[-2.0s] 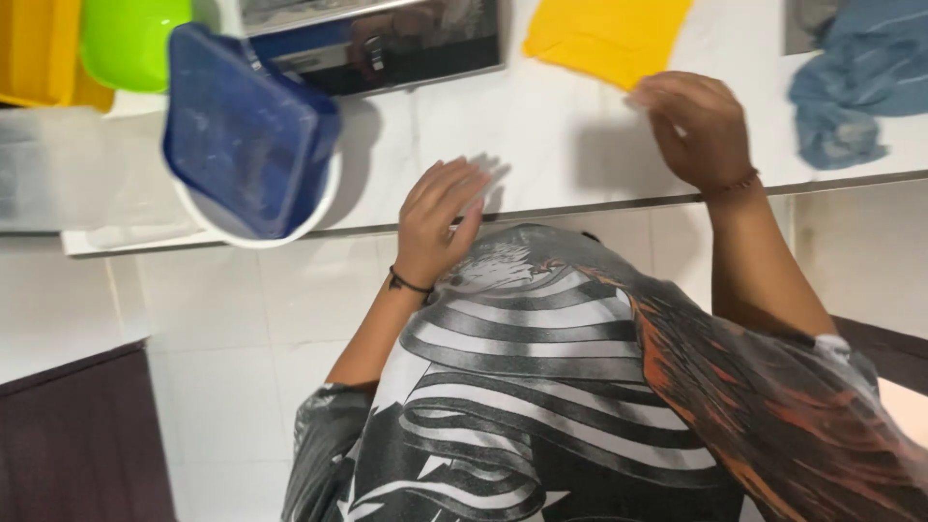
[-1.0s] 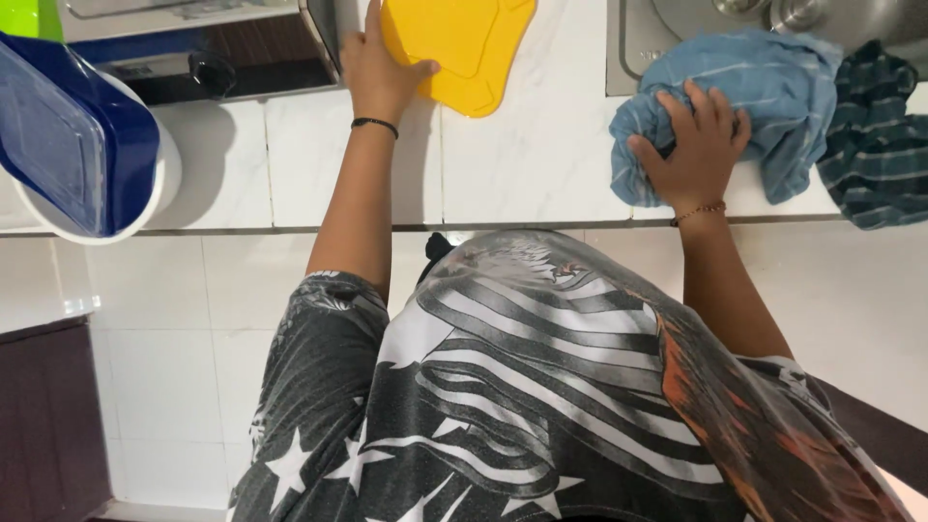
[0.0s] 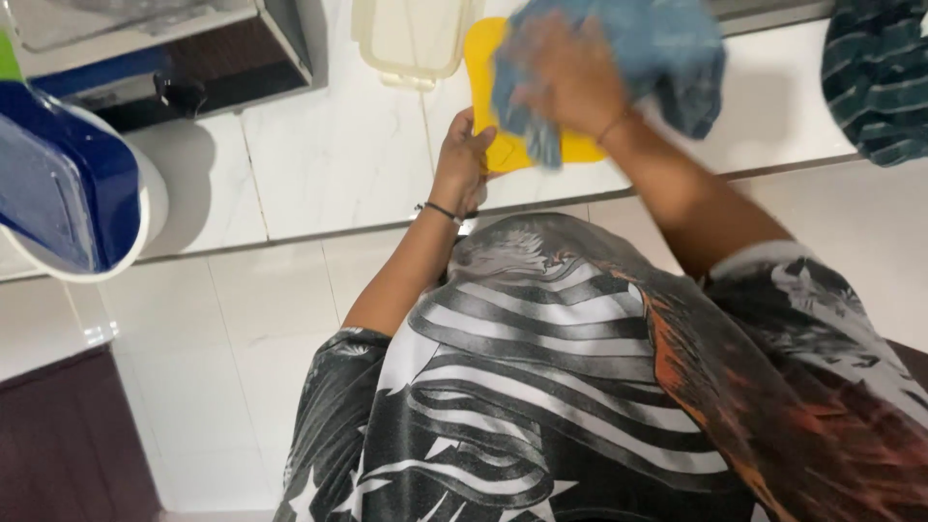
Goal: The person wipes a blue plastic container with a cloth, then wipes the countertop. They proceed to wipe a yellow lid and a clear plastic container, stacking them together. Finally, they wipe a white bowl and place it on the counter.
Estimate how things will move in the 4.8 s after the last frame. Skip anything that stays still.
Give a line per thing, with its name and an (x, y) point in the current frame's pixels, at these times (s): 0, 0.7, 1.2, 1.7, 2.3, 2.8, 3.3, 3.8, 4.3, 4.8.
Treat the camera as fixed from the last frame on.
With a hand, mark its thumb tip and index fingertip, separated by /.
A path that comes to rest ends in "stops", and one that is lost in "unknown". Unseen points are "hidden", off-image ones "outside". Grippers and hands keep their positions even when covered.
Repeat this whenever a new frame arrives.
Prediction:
yellow square lid: (534, 96) (526, 97) (512, 91) (524, 96) (519, 81) (551, 47) (504, 96) (508, 116) (490, 116) (478, 89)
light blue striped cloth: (616, 65) (586, 79) (593, 90) (586, 76) (635, 76) (675, 58) (653, 69) (592, 87) (577, 95) (570, 84)
left hand: (489, 130)/(491, 107) (477, 128)/(484, 112) (467, 120)/(479, 112) (470, 120)/(480, 112) (468, 120)/(461, 93) (453, 99)/(418, 55) (427, 100)/(429, 64) (436, 106)/(451, 79) (426, 119)/(437, 97) (430, 118)/(438, 95)
right hand: (513, 108)/(501, 60) (505, 130)/(494, 81) (522, 166)/(508, 121) (509, 94)/(509, 56) (585, 161)/(572, 120) (646, 86)/(653, 63) (630, 54)/(666, 4) (485, 103)/(494, 49) (498, 143)/(493, 92) (483, 158)/(478, 99)

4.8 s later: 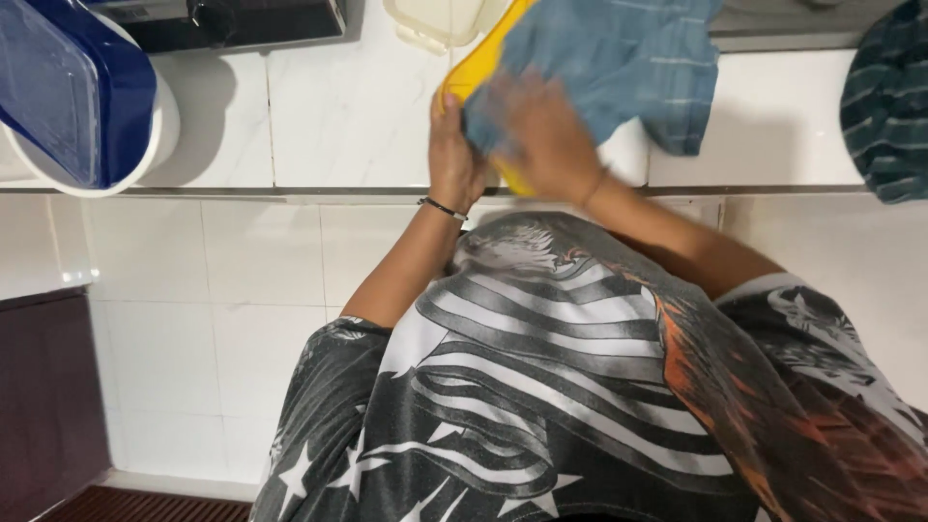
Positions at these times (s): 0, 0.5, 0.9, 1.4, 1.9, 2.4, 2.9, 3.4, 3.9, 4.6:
yellow square lid: (500, 73) (492, 55) (468, 25) (475, 45) (319, 11) (330, 22) (312, 13) (230, 120) stops
light blue striped cloth: (609, 70) (606, 64) (618, 95) (619, 244) (619, 244) (619, 244) (619, 244) (619, 244) outside (744, 57)
translucent cream clip lid: (438, 17) (438, 17) (438, 17) (438, 17) (438, 17) (438, 17) (438, 17) (438, 17) (438, 17) (634, 44)
left hand: (446, 96)/(456, 75) (446, 86)/(456, 63) (407, 63)/(412, 26) (482, 167)/(516, 169) (313, 131)/(244, 72) (360, 135)/(304, 83) (345, 143)/(271, 96) (547, 189)/(549, 155) (624, 163)/(611, 108) (614, 176)/(605, 130)
right hand: (496, 144)/(499, 82) (507, 149)/(497, 96) (599, 134)/(599, 80) outside outside (431, 13)/outside (677, 52)/(686, 32) (676, 123)/(692, 76) (776, 78)/(786, 72) (589, 68)/(583, 22)

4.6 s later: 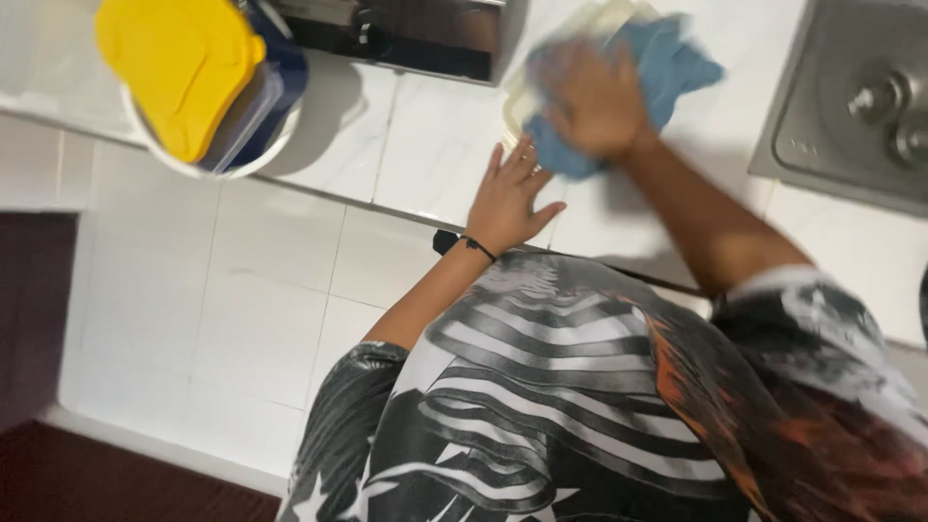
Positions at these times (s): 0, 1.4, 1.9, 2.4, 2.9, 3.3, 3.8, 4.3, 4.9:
light blue striped cloth: (624, 90) hidden (680, 117) (709, 98) (706, 120) (682, 127) (608, 126) (641, 134) (666, 141)
translucent cream clip lid: (573, 75) (605, 115) (601, 124) (597, 123) (589, 121) (587, 120) (579, 107) (597, 109) (543, 91)
left hand: (563, 207)/(561, 161) (566, 171)/(584, 165) (556, 193)/(567, 174) (543, 179)/(555, 171) (539, 175)/(548, 167) (540, 167)/(550, 160) (546, 149)/(556, 143) (552, 179)/(539, 159) (440, 118)/(449, 105)

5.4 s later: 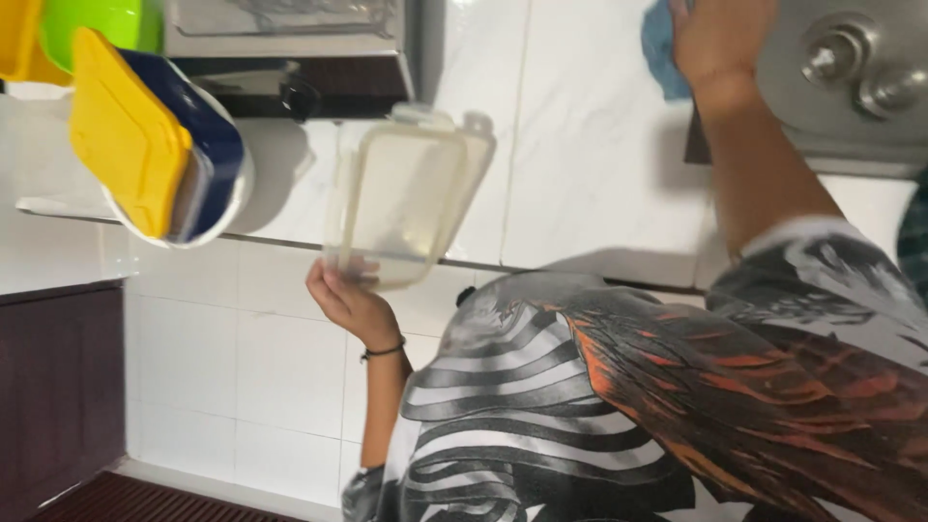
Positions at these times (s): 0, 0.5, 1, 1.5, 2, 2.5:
light blue striped cloth: (670, 46) outside (575, 96) (625, 172) (591, 206) (688, 219)
translucent cream clip lid: (406, 200) (396, 192) (429, 196) (468, 206) (471, 210) (485, 210)
left hand: (329, 272)/(330, 257) (322, 259)/(327, 246) (341, 239)/(351, 227) (387, 211)/(400, 202) (417, 208)/(416, 196) (411, 210)/(412, 193)
right hand: (664, 14)/(678, 17) outside (563, 87)/(564, 59) (629, 154)/(634, 146) (583, 197)/(574, 176) (695, 208)/(701, 185)

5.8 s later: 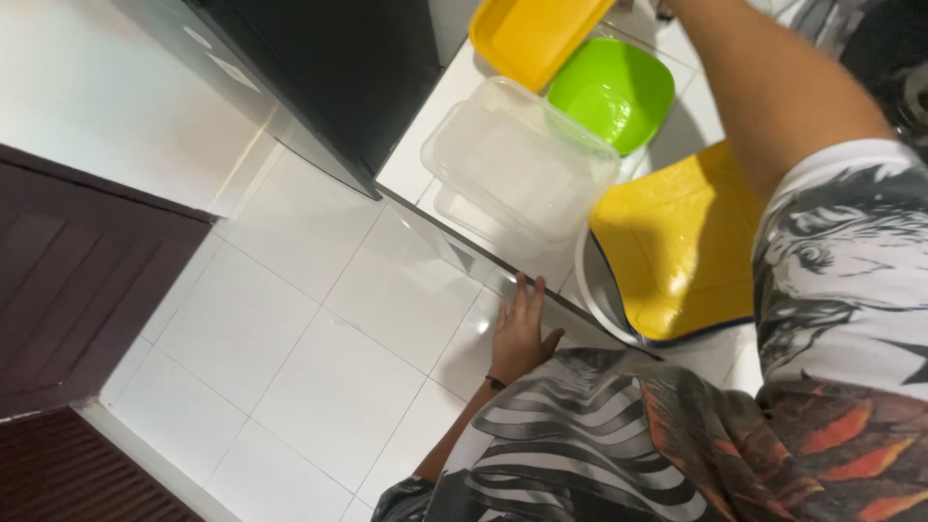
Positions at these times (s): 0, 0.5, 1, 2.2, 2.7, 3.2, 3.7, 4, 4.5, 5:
translucent cream clip lid: hidden outside outside (859, 436) (894, 321) (873, 312) (897, 313) outside (903, 241) outside
left hand: (562, 335)/(538, 278) (540, 336)/(517, 280) (493, 339)/(449, 291) (778, 438)/(755, 411) (812, 329)/(783, 295) (779, 305)/(755, 280) (792, 309)/(768, 279) (823, 292)/(793, 250) (831, 277)/(790, 228) (878, 265)/(803, 208)

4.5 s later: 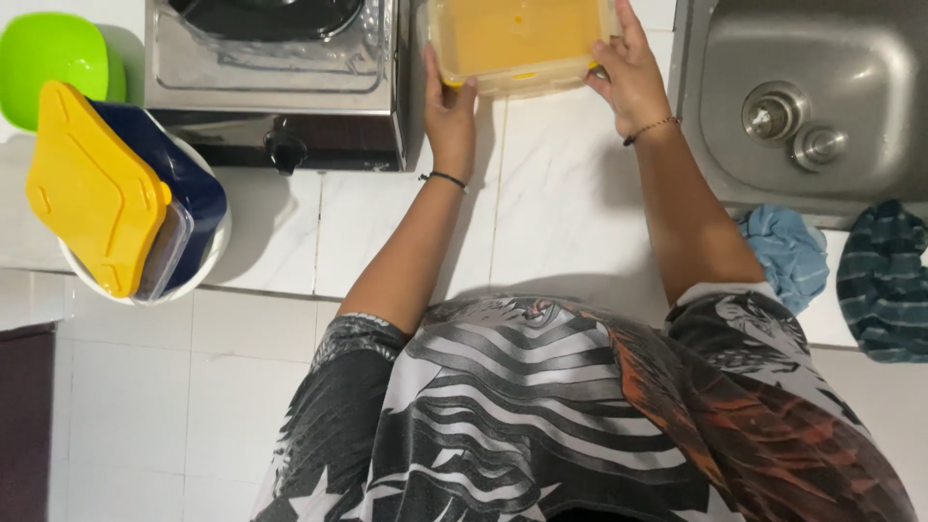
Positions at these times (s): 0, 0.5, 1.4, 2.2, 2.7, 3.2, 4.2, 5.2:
yellow square lid: (96, 188) (96, 188) (96, 188) (96, 188) (96, 188) (96, 188) (272, 227) (276, 226)
translucent cream clip lid: (519, 29) outside outside outside (506, 26) hidden hidden hidden
yellow rectangular container: (519, 33) outside outside outside (502, 38) hidden hidden hidden
clear plastic lid: (167, 251) (167, 251) (167, 251) (167, 251) (167, 251) (167, 251) (272, 304) (463, 312)
left hand: (474, 82)/(429, 44) (474, 52)/(412, 16) (477, 25)/outside (485, 55)/(419, 36) (359, 306)/(386, 282) (105, 375)/(137, 342) (181, 322)/(174, 288) (173, 342)/(168, 295)
right hand: (600, 47)/(622, 1) outside outside (555, 32)/outside (563, 102)/(559, 75) (342, 250)/(339, 238) (315, 266)/(318, 257) (540, 259)/(541, 256)

